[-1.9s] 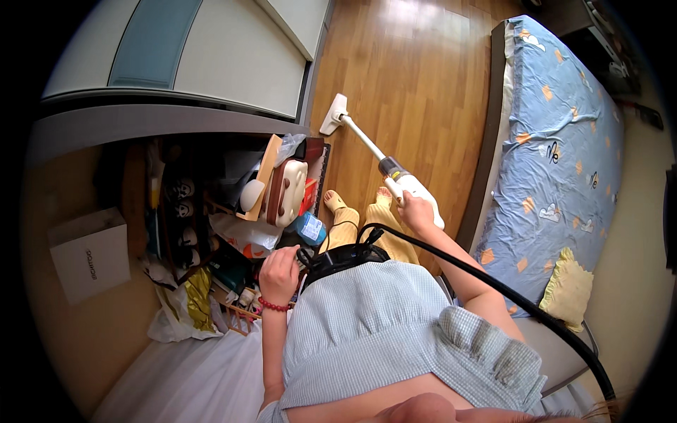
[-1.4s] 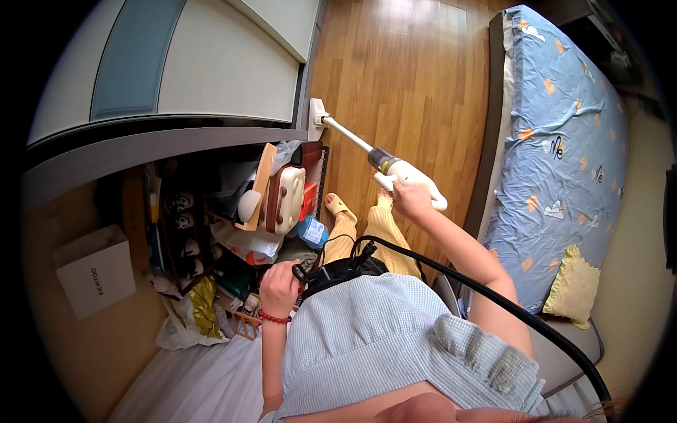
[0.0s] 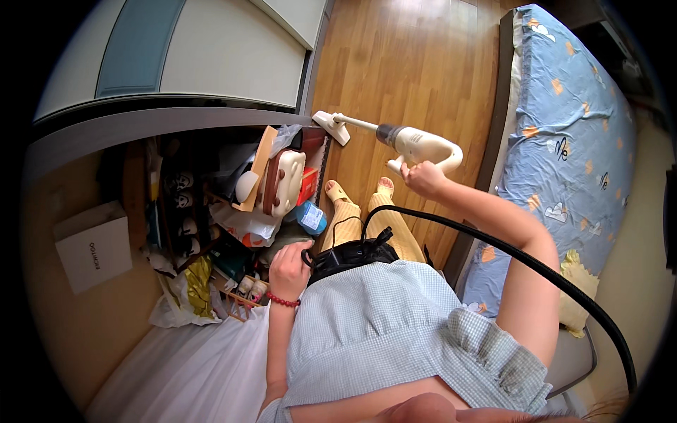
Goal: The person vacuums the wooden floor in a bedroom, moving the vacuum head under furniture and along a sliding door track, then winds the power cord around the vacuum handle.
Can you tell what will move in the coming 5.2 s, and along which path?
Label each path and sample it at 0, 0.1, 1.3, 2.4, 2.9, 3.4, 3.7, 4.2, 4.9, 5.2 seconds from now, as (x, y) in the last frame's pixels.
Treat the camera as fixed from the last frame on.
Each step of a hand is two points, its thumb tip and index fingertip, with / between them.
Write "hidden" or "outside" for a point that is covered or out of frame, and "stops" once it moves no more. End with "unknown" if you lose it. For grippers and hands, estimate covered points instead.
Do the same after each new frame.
white stick vacuum cleaner: (388, 134) (386, 128) (369, 136) (391, 156) (402, 158) (380, 137) (411, 168) (391, 174) (353, 52) (350, 30)
left hand: (306, 254)/(309, 244) (306, 254)/(310, 246) (272, 250)/(276, 239) (286, 254)/(290, 243) (316, 257)/(320, 247) (311, 262)/(312, 254) (311, 255)/(313, 248) (327, 224)/(331, 217) (269, 157)/(273, 151) (258, 153)/(262, 147)
right hand: (414, 179)/(406, 165) (413, 174)/(406, 161) (382, 169)/(386, 162) (399, 192)/(408, 188) (415, 199)/(415, 189) (399, 181)/(400, 175) (429, 207)/(428, 196) (411, 200)/(418, 193) (347, 75)/(359, 74) (341, 59)/(350, 50)

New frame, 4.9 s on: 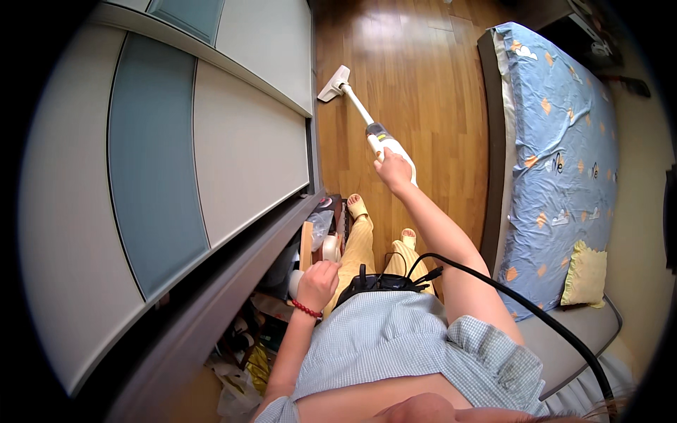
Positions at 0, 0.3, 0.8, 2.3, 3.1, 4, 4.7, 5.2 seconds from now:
white stick vacuum cleaner: (377, 133) (364, 104) (388, 148) (412, 121) (399, 316) (479, 233) (494, 261) (516, 184)
left hand: (338, 272)/(339, 266) (323, 269)/(326, 262) (330, 259)/(334, 251) (320, 255)/(326, 248) (435, 247)/(444, 245) (449, 244)/(463, 239) (469, 243)/(478, 238) (425, 261)/(439, 251)
right hand: (377, 162)/(387, 156) (363, 139)/(368, 126) (399, 179)/(405, 171) (406, 140)/(409, 141) (393, 350)/(394, 354) (482, 268)/(478, 274) (491, 288)/(493, 292) (511, 204)/(514, 208)

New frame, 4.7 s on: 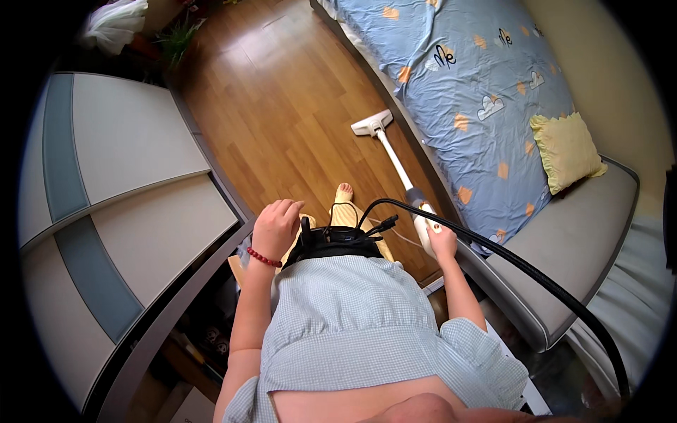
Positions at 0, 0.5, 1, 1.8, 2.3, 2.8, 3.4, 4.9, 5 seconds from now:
white stick vacuum cleaner: (416, 198) (388, 109) (369, 121) (407, 209) (366, 138) (377, 141) (405, 230) (246, 97) (234, 93)
left hand: (297, 215)/(302, 206) (263, 255)/(268, 240) (266, 241)/(268, 231) (282, 226)/(283, 217) (272, 248)/(271, 241) (274, 246)/(273, 238) (275, 215)/(273, 207) (195, 207)/(195, 201) (191, 190)/(191, 181)
right hand: (428, 227)/(438, 230) (394, 132)/(404, 133) (395, 131)/(403, 137) (430, 233)/(441, 236) (394, 153)/(401, 161) (403, 157)/(408, 167) (425, 251)/(434, 258) (264, 108)/(266, 94) (252, 98)/(254, 85)

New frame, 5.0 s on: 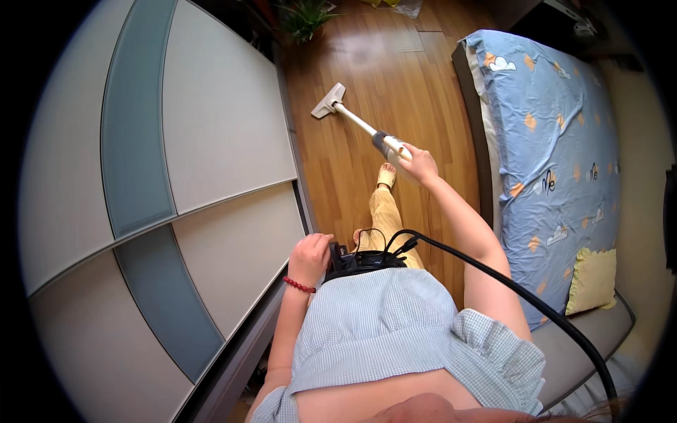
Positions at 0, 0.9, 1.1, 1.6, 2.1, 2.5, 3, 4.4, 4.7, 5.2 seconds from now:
white stick vacuum cleaner: (382, 141) (325, 63) (323, 60) (338, 90) (365, 93) (366, 35) (361, 23) (425, 43) (415, 55) (405, 63)
left hand: (327, 247)/(331, 239) (303, 225)/(305, 220) (290, 222)/(291, 216) (262, 183)/(264, 177) (265, 106)/(271, 98) (271, 75)/(277, 67) (269, 41)/(275, 38) outside outside outside
right hand: (401, 160)/(404, 144) (327, 91)/(328, 77) (324, 87)/(324, 77) (356, 117)/(356, 103) (397, 106)/(406, 104) (382, 49)/(393, 47) (360, 43)/(373, 39) (408, 56)/(416, 67) (406, 78)/(412, 84) (400, 86)/(399, 94)

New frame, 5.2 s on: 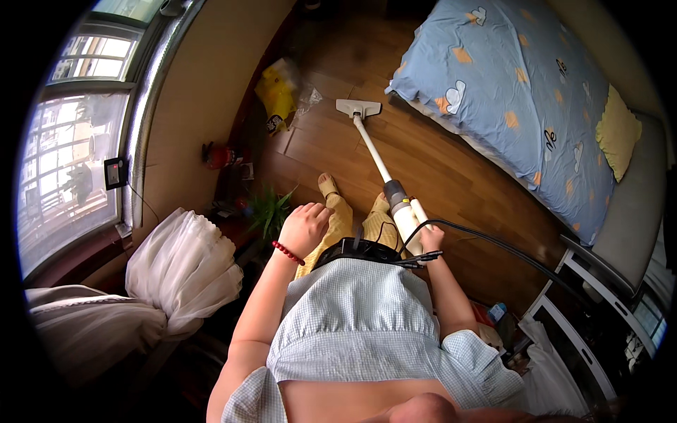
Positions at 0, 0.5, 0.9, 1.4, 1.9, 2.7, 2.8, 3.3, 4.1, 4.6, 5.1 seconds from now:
white stick vacuum cleaner: (395, 192) (386, 138) (383, 100) (341, 110) (385, 200) (437, 217) (448, 226) (484, 250) (537, 260) (558, 285) (544, 306)
left hand: (327, 220)/(329, 213) (282, 204)/(286, 196) (255, 214)/(260, 205) (241, 218)/(245, 209) (275, 187)/(277, 178) (369, 202)/(376, 199) (391, 207)/(398, 205) unknown
right hand: (419, 224)/(422, 226) (392, 166)/(399, 172) (378, 130)/(386, 130) (350, 138)/(359, 137) (401, 238)/(409, 239) (448, 255)/(442, 259) (454, 262)/(447, 266) (476, 271)/(467, 274) (530, 271)/(519, 274) (551, 297)/(542, 300) (542, 312)/(533, 313)

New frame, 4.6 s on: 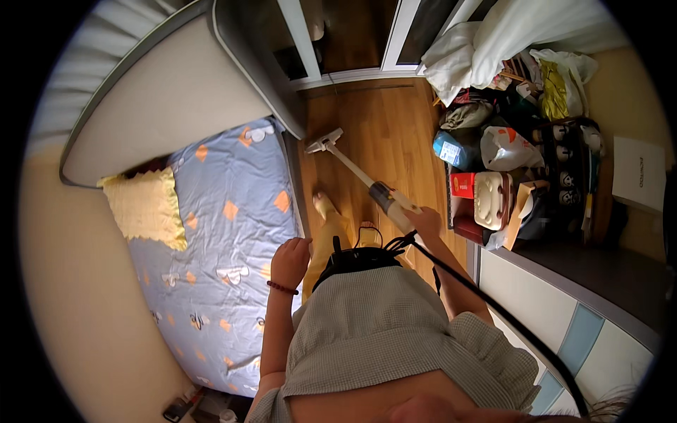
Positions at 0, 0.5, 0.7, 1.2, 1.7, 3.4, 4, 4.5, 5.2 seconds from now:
white stick vacuum cleaner: (381, 194) (418, 149) (424, 137) (440, 120) (439, 121) (448, 154) (455, 159) (421, 143) (422, 124)
left hand: (307, 246)/(310, 241) (296, 125)/(300, 121) (299, 106)/(305, 103) (336, 79)/(340, 75) (344, 50)/(348, 48) (395, 42)/(398, 43) (401, 50)/(403, 50) (396, 57)/(399, 57) (333, 48)/(336, 48)
right hand: (408, 213)/(419, 214) (432, 173)/(440, 182) (434, 152)/(438, 163) (450, 137)/(456, 147) (452, 140)/(456, 148) (469, 190)/(470, 198) (473, 203)/(471, 208) (430, 173)/(432, 181) (440, 144)/(449, 154)

